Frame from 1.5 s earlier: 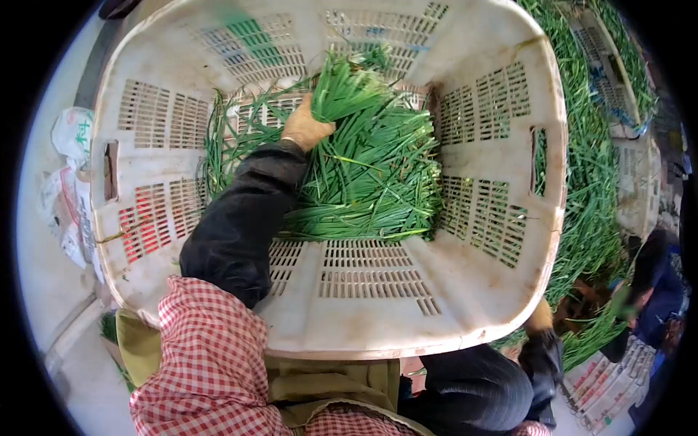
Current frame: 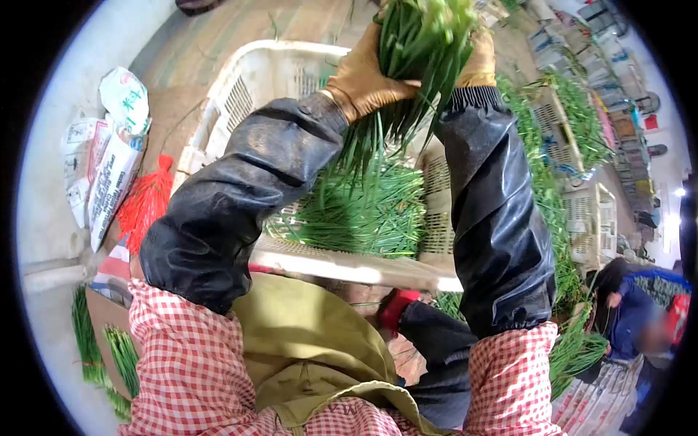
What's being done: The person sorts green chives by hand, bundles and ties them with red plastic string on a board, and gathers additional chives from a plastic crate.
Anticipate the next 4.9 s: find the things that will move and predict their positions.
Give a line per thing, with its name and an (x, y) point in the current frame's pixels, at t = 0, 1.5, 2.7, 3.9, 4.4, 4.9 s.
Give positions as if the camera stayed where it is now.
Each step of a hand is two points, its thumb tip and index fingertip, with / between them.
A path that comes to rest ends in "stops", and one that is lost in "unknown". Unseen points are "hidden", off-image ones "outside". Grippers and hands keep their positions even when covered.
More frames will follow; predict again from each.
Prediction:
large bunch of green chives: (420, 54) (506, 404) (447, 362) (442, 363) (524, 378) (533, 382)
left hand: (428, 89)/(407, 25) (542, 366)/(538, 348) (467, 376)/(463, 379) (422, 427)/(415, 429) (514, 416)/(514, 405) (530, 398)/(549, 375)
right hand: (473, 18)/(438, 7) (514, 429)/(526, 395) (442, 383)/(440, 385) (472, 345)/(451, 324) (444, 309)/(435, 299) (493, 384)/(472, 382)

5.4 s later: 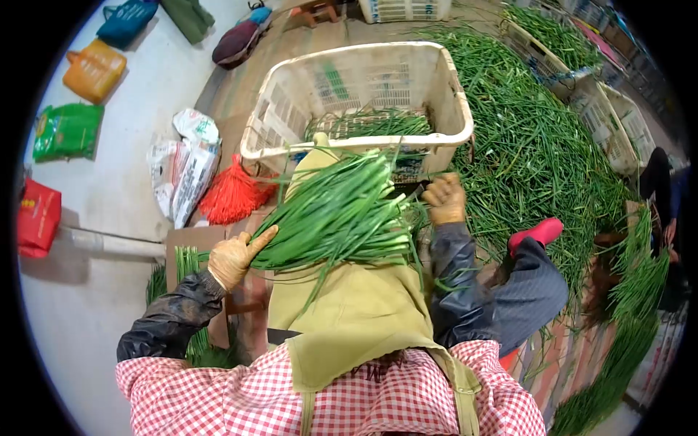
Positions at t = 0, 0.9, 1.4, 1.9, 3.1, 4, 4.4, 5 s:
large bunch of green chives: (333, 216) (326, 215) (341, 214) (345, 213) (340, 213) (324, 221) (333, 229) (344, 231)
left hand: (244, 252)/(274, 227) (243, 242)/(267, 218) (258, 228)/(281, 212) (251, 238)/(277, 214) (262, 242)/(272, 215) (247, 240)/(266, 222) (249, 233)/(271, 220) (257, 236)/(273, 216)
right hand: (454, 174)/(450, 180) (465, 158)/(465, 163) (498, 144)/(484, 143) (442, 176)/(433, 176) (493, 162)/(480, 164) (458, 170)/(467, 169) (363, 130)/(363, 147) (405, 175)/(394, 180)

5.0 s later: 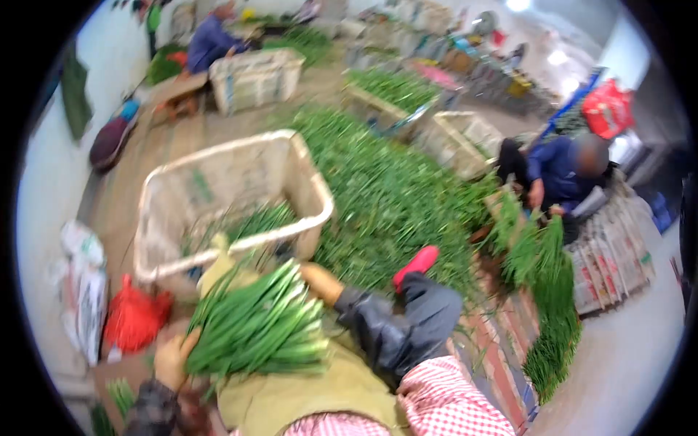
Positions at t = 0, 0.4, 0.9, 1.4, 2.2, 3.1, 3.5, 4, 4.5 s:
large bunch of green chives: (260, 327) (252, 319) (250, 319) (254, 316) (254, 321) (276, 307) (290, 266) (238, 318) (237, 316)
left hand: (188, 353)/(197, 331) (188, 359)/(202, 333) (188, 364)/(199, 332) (190, 362)/(201, 331) (191, 358)/(190, 322) (195, 329)/(213, 307) (208, 309)/(208, 300) (211, 378)/(215, 382) (201, 373)/(208, 375)
right hand: (292, 264)/(284, 271) (357, 228)/(343, 233) (283, 253)/(283, 254) (299, 269)/(299, 272) (303, 221)/(313, 219) (312, 305)/(312, 307) (350, 261)/(343, 254) (332, 296)/(315, 276) (286, 270)/(279, 265)

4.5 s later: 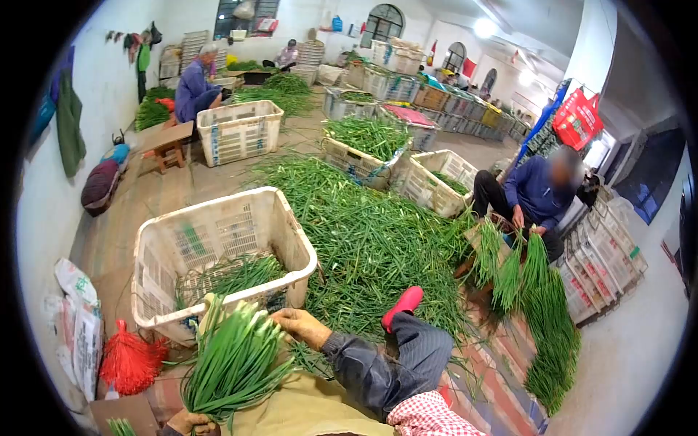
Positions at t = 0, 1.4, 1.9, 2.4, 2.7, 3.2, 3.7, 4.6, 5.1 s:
right hand: (278, 319)/(271, 315) (263, 325)/(262, 325) (332, 290)/(338, 283) (307, 309)/(302, 318) (272, 340)/(273, 328) (323, 299)/(322, 295) (263, 358)/(270, 356) (287, 327)/(279, 332) (298, 353)/(293, 352)

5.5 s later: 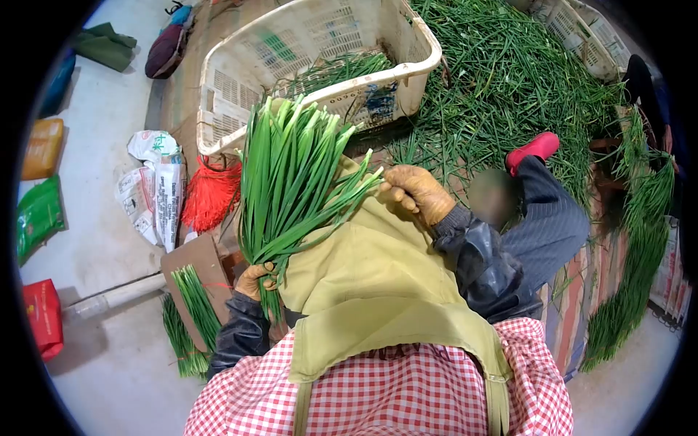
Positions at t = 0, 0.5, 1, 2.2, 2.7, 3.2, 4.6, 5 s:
large bunch of green chives: (292, 183) (293, 182) (290, 181) (292, 181) (284, 183) (283, 181) (280, 193) (285, 189)
small bunch of green chives: hidden hidden (422, 166) (394, 181) (422, 206) (428, 200) (399, 217) (395, 212)
left hand: (265, 266)/(274, 257) (263, 266)/(270, 263) (263, 265)/(271, 267) (263, 264)/(276, 262) (255, 264)/(272, 262) (251, 265)/(274, 264) (259, 264)/(271, 258) (262, 261)/(273, 252)
right hand: (390, 173)/(389, 186) (418, 160)/(407, 166) (470, 139)/(465, 143) (401, 126)/(394, 129) (376, 120)/(369, 129) (393, 122)/(390, 125) (351, 130)/(339, 139) (371, 122)/(362, 129)

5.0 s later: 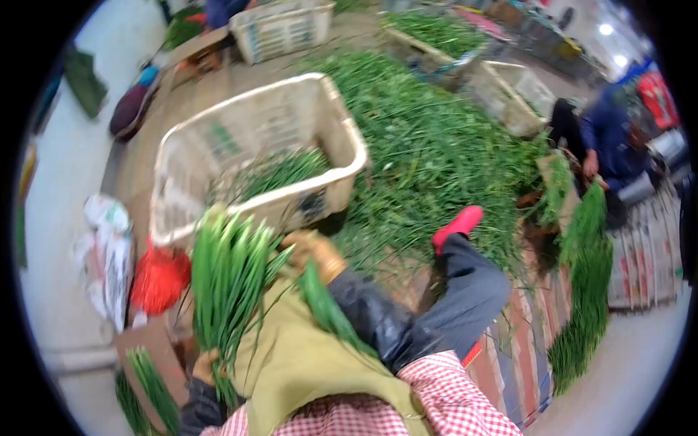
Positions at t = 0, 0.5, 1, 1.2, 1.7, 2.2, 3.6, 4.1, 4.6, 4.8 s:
small bunch of green chives: (327, 307) (346, 314) (341, 268) (392, 252) (316, 297) (367, 277) (347, 273) (327, 269) (329, 265) (297, 274)
right hand: (302, 231)/(295, 236) (307, 249)/(295, 245) (363, 213)/(353, 218) (412, 192)/(406, 196) (292, 227)/(295, 227) (332, 211)/(335, 209) (320, 222)/(322, 223) (325, 214)/(328, 218) (304, 215)/(304, 214) (264, 226)/(261, 226)

